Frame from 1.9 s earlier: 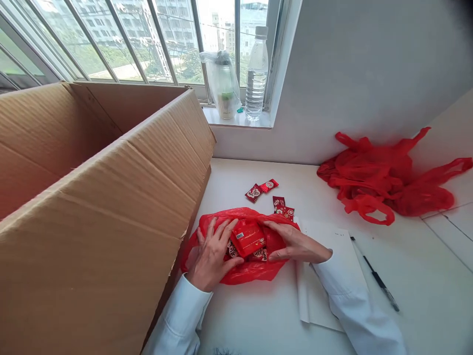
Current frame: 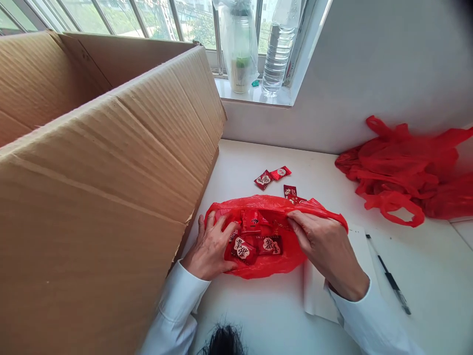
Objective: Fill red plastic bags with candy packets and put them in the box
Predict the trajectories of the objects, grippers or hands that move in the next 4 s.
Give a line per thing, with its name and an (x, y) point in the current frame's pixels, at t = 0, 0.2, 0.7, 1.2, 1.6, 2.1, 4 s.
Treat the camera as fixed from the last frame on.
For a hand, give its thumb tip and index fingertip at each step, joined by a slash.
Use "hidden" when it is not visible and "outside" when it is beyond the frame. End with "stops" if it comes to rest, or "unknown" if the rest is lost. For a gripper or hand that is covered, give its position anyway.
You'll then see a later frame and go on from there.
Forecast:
bright red envelope: (276, 217) (277, 218) (263, 220) (260, 233) (274, 221) (284, 212) (270, 244)
left hand: (233, 261)/(238, 230) (235, 261)/(241, 232) (228, 247)/(236, 239) (232, 246)/(236, 249) (233, 247)/(235, 249) (236, 242)/(235, 242) (239, 231)/(242, 229)
right hand: (296, 220)/(287, 220) (297, 222)/(287, 222) (297, 235)/(285, 242) (274, 247)/(258, 226) (299, 230)/(280, 230) (297, 216)/(292, 225) (286, 240)/(275, 242)

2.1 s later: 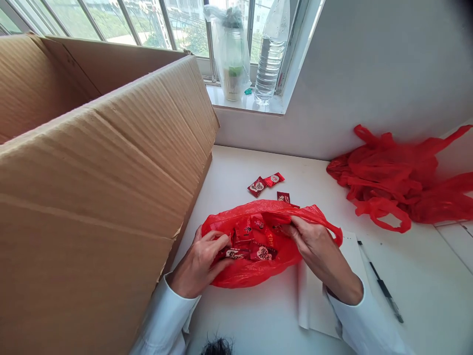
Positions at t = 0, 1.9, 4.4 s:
red plastic bag with candy packets: (255, 245) (256, 249) (330, 316)
bright red envelope: (278, 222) (264, 257) (323, 311)
left hand: (229, 255)/(228, 255) (232, 243)/(236, 241) unknown
right hand: (290, 226)/(286, 236) (280, 252)/(269, 254) outside

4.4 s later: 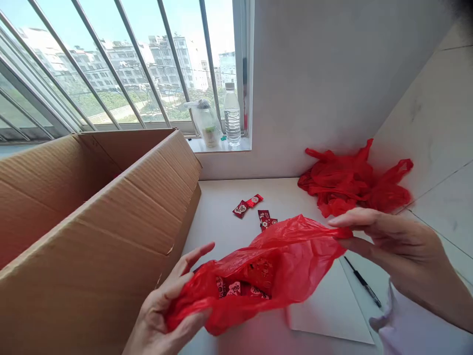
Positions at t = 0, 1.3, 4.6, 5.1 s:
red plastic bag with candy packets: (262, 274) (238, 240) hidden (225, 146)
right hand: (341, 240)/(333, 227) (253, 203)/(255, 203) unknown

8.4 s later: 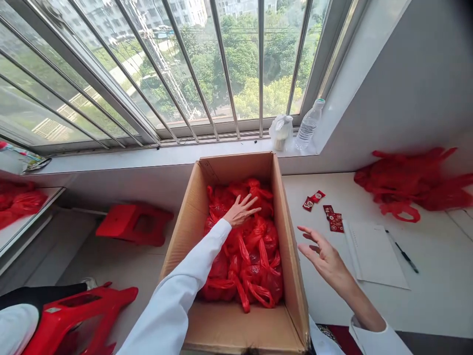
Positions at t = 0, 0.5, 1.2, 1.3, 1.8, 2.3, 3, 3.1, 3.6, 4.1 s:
left hand: (248, 216)/(252, 207) (221, 235)/(217, 228) (225, 229)/(217, 226) (226, 226)/(218, 224) (224, 228)/(218, 226) (255, 246)/(263, 232) (261, 308)/(282, 298) (264, 309)/(288, 296) (222, 311)/(231, 287) (259, 241)/(255, 225)
right hand: (301, 243)/(297, 228) (290, 272)/(295, 243) stops

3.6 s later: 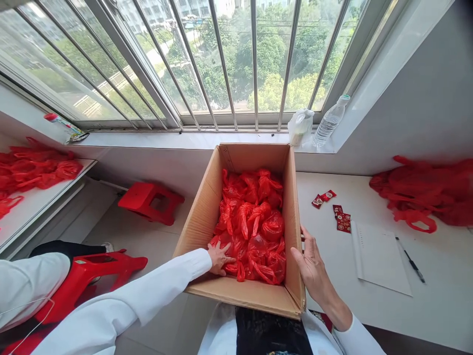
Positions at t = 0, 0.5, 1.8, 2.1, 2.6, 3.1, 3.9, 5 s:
red plastic bag: (412, 214) (412, 214) (412, 214) (412, 214) (412, 214) (412, 214) (412, 214) (414, 204)
dark red envelope with gold pattern: (344, 223) (344, 223) (344, 223) (344, 223) (344, 223) (344, 223) (342, 212) (351, 210)
left hand: (225, 277)/(234, 260) (265, 223)/(263, 209) (336, 251)/(344, 250) (314, 244)/(320, 240) (318, 247)/(322, 243) (319, 247)/(321, 244) (316, 213)/(319, 212) (319, 212)/(322, 211)
right hand: (296, 248)/(301, 226) (295, 246)/(298, 225) (339, 243)/(332, 241) (328, 245)/(323, 242) (326, 248)/(321, 243) (324, 248)/(318, 243) (341, 214)/(343, 205) (411, 210)/(408, 208)

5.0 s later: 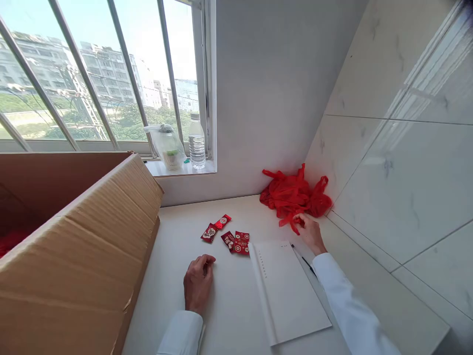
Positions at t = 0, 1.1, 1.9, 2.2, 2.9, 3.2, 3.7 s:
red plastic bag: (291, 214) (208, 280) (216, 272) (220, 271) (222, 282) (222, 278) (220, 265)
left hand: (209, 265)/(215, 263) (213, 287)/(203, 267) (215, 276)/(216, 269) (199, 270)/(198, 275) (216, 274)/(216, 269) (192, 266)/(197, 275) (213, 281)/(203, 278)
right hand: (295, 222)/(293, 221) (229, 258)/(221, 252) (223, 266)/(229, 272) (235, 257)/(242, 261) (222, 266)/(214, 269) (236, 250)/(234, 253) (242, 238)/(241, 232)

